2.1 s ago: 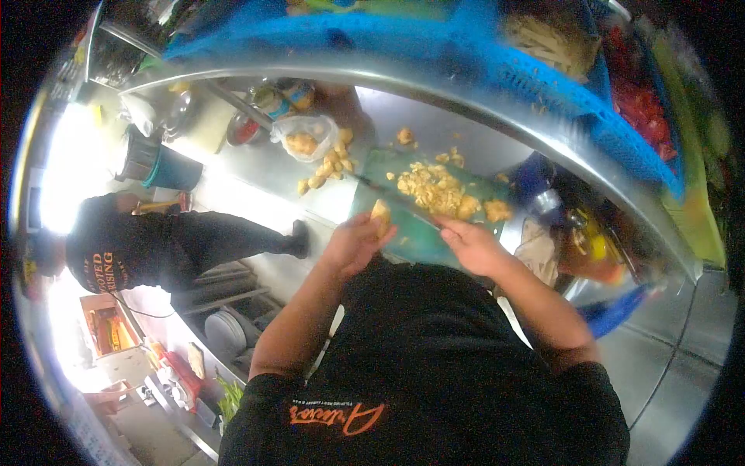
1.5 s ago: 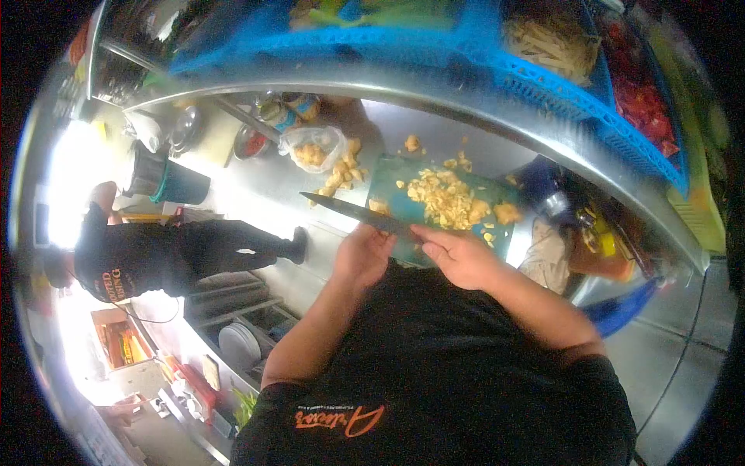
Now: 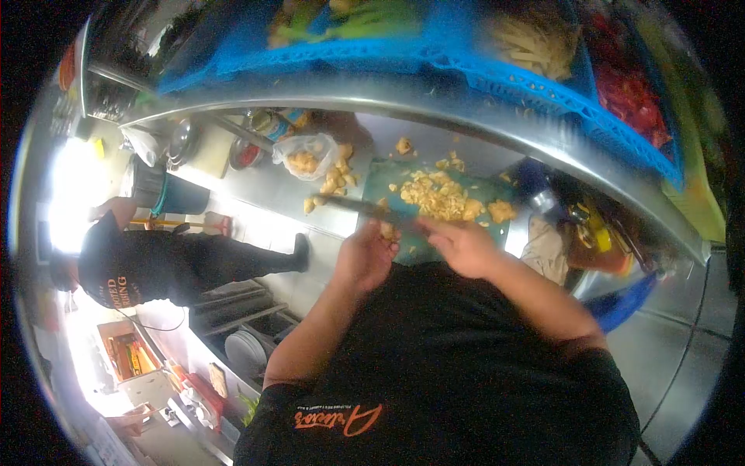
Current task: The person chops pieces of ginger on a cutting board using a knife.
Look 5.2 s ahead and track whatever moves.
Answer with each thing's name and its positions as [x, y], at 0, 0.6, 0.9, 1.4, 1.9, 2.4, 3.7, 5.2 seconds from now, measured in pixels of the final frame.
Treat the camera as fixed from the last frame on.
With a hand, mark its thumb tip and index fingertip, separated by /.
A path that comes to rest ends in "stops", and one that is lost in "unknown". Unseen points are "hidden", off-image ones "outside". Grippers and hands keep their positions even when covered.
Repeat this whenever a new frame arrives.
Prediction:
large kitchen knife: [382, 213] [413, 201] [373, 219] [373, 219] [379, 215] [375, 221] [410, 199] [399, 202]
long ginger piece: [385, 224] [378, 217] [381, 211] [373, 208] [370, 210] [376, 209] [381, 220] [376, 223]
left hand: [370, 221]/[385, 213] [371, 222]/[381, 215] [368, 219]/[381, 213] [362, 218]/[372, 208] [358, 216]/[369, 206] [367, 221]/[376, 209] stops
right hand: [435, 239]/[427, 221] [449, 231]/[442, 215] [431, 243]/[421, 224] [433, 240]/[424, 225] [436, 237]/[426, 221] [433, 243]/[423, 226] [449, 229]/[441, 215] [447, 234]/[438, 218]

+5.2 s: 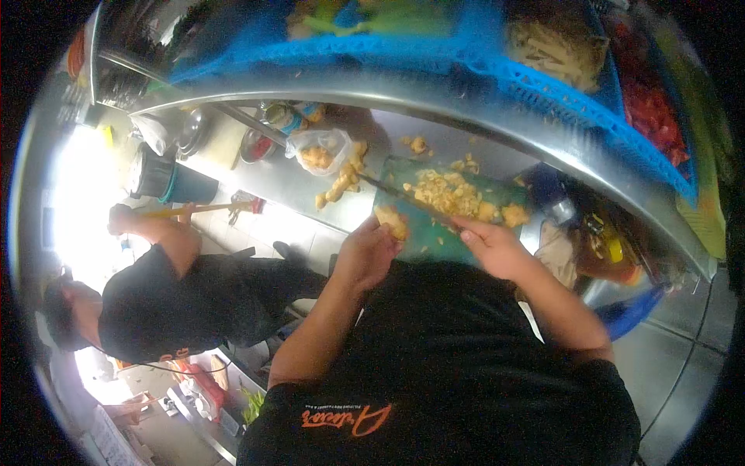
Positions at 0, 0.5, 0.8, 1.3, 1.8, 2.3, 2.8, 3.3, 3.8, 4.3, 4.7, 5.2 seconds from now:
large kitchen knife: [414, 203] [418, 200] [409, 209] [395, 205] [407, 207] [381, 217] [402, 211] [386, 229] [390, 223] [393, 218] [415, 203] [396, 214]
left hand: [384, 224]/[394, 212] [381, 225]/[392, 213] [384, 227]/[393, 214] [384, 220]/[380, 204] [382, 221]/[389, 212] [390, 226]/[392, 213] [402, 230]/[401, 217] [404, 235]/[401, 220] [405, 241]/[399, 218] [396, 232]/[393, 212] [391, 225]/[397, 208] [390, 230]/[395, 217]
right hand: [462, 237]/[453, 220] [462, 233]/[451, 221] [454, 237]/[446, 223] [451, 239]/[442, 225] [454, 234]/[448, 220] [437, 241]/[428, 224] [453, 237]/[445, 223] [446, 244]/[436, 229] [445, 239]/[440, 223] [446, 243]/[438, 226] [460, 231]/[452, 219] [454, 238]/[444, 222]

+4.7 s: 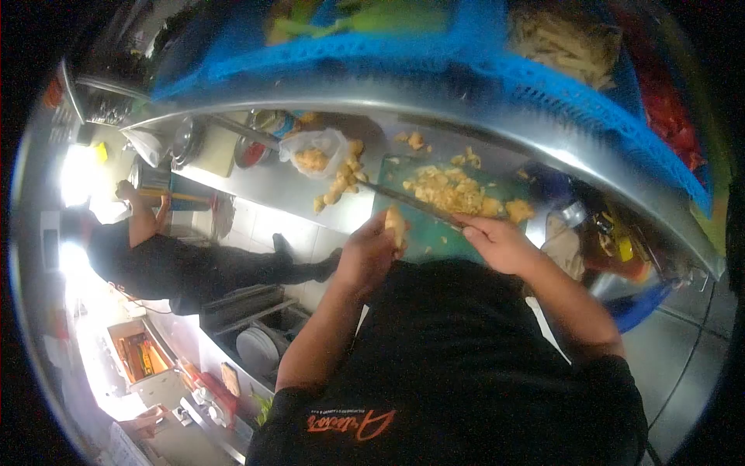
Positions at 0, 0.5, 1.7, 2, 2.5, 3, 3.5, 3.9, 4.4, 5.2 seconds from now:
large kitchen knife: [416, 205] [396, 218] [425, 202] [387, 231] [389, 224] [388, 223] [388, 228] [378, 237] [429, 204] [459, 204]
long ginger piece: [395, 227] [391, 230] [392, 230] [394, 221] [391, 220] [390, 216] [389, 221] [386, 222] [392, 233] [351, 173]
left hand: [392, 230]/[397, 211] [391, 234]/[395, 219] [399, 244]/[396, 228] [400, 241]/[391, 222] [395, 236]/[393, 219] [395, 242]/[395, 219] [390, 236]/[394, 222] [394, 236]/[395, 226] [396, 248]/[397, 230] [357, 181]/[352, 165]
right hand: [464, 232]/[455, 219] [458, 240]/[447, 223] [463, 231]/[457, 214] [451, 246]/[443, 228] [453, 237]/[449, 224] [446, 249]/[436, 230] [448, 243]/[442, 226] [445, 247]/[437, 227] [464, 226]/[461, 218] [494, 239]/[496, 222]

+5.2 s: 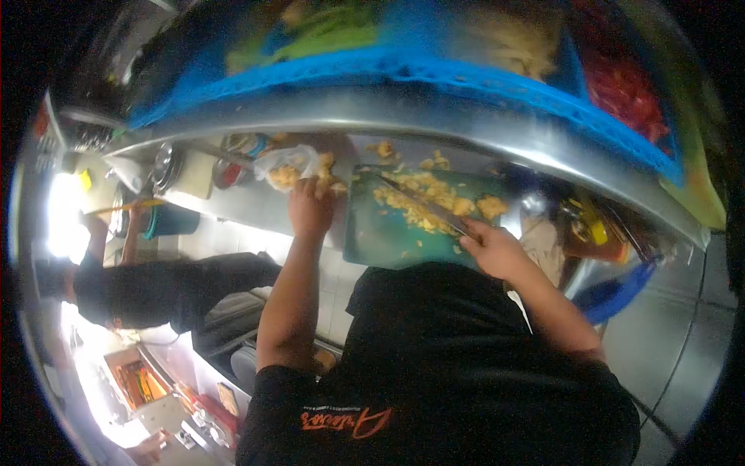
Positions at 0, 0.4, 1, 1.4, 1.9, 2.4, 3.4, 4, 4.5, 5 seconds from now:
large kitchen knife: [428, 207] [448, 219] [470, 209] [467, 202] [485, 210] [391, 212] [394, 218] [390, 223] [406, 218] [400, 211]
small ginger knob: [384, 149] [384, 149] [384, 149] [380, 165] [375, 188] [369, 212] [365, 227] [363, 225] [367, 229] [360, 228]
left hand: [329, 193]/[323, 179] [418, 234]/[412, 200] [391, 216]/[363, 186] [427, 223]/[407, 189] [388, 150]/[382, 135] [377, 217]/[369, 199] [370, 234]/[368, 225] [365, 232]/[366, 225] [373, 237]/[369, 217] [366, 237]/[363, 217]
right hand: [466, 238]/[468, 221] [489, 249]/[489, 224] [505, 249]/[505, 231] [506, 245]/[509, 228] [511, 248]/[512, 231] [443, 241]/[440, 226] [437, 244]/[433, 229] [428, 243]/[424, 230] [434, 235]/[430, 225] [437, 233]/[434, 222]

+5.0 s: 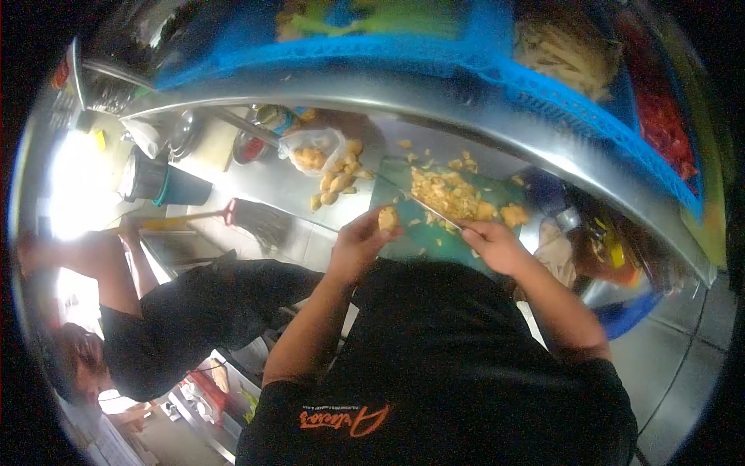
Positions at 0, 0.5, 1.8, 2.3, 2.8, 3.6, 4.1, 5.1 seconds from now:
large kitchen knife: [427, 207] [395, 222] [431, 211] [388, 209] [374, 225] [408, 212] [387, 219] [397, 211]
small ginger knob: [388, 219] [389, 213] [358, 224] [359, 210] [371, 213] [376, 221] [374, 221] [369, 222]
left hand: [391, 230]/[389, 209] [384, 226]/[386, 214] [371, 230]/[363, 211] [359, 217]/[360, 202] [361, 220]/[366, 210] [372, 225]/[377, 218] [367, 228]/[372, 214] [363, 230]/[370, 215]
right hand: [462, 234]/[458, 223] [451, 243]/[446, 226] [455, 231]/[450, 231] [442, 243]/[436, 225] [430, 246]/[424, 226] [452, 240]/[446, 224] [442, 247]/[435, 229] [441, 241]/[437, 223]

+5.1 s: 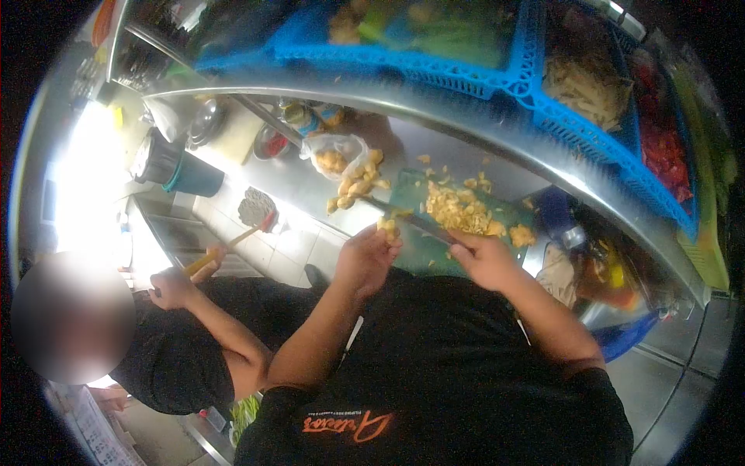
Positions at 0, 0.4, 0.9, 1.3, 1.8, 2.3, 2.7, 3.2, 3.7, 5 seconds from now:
large kitchen knife: [414, 220] [384, 234] [404, 226] [414, 218] [386, 234] [415, 241] [391, 229] [412, 219] [417, 217] [396, 216]
small ginger knob: [388, 227] [393, 221] [388, 228] [388, 229] [382, 221] [383, 242] [382, 235] [381, 233] [383, 230] [363, 221]
left hand: [381, 234]/[388, 222] [388, 234]/[390, 217] [380, 232]/[387, 219] [389, 232]/[395, 226] [385, 233]/[388, 222] [378, 244]/[387, 239] [380, 236]/[385, 222] [376, 239]/[384, 230] [380, 235]/[388, 229] [371, 231]/[367, 217]

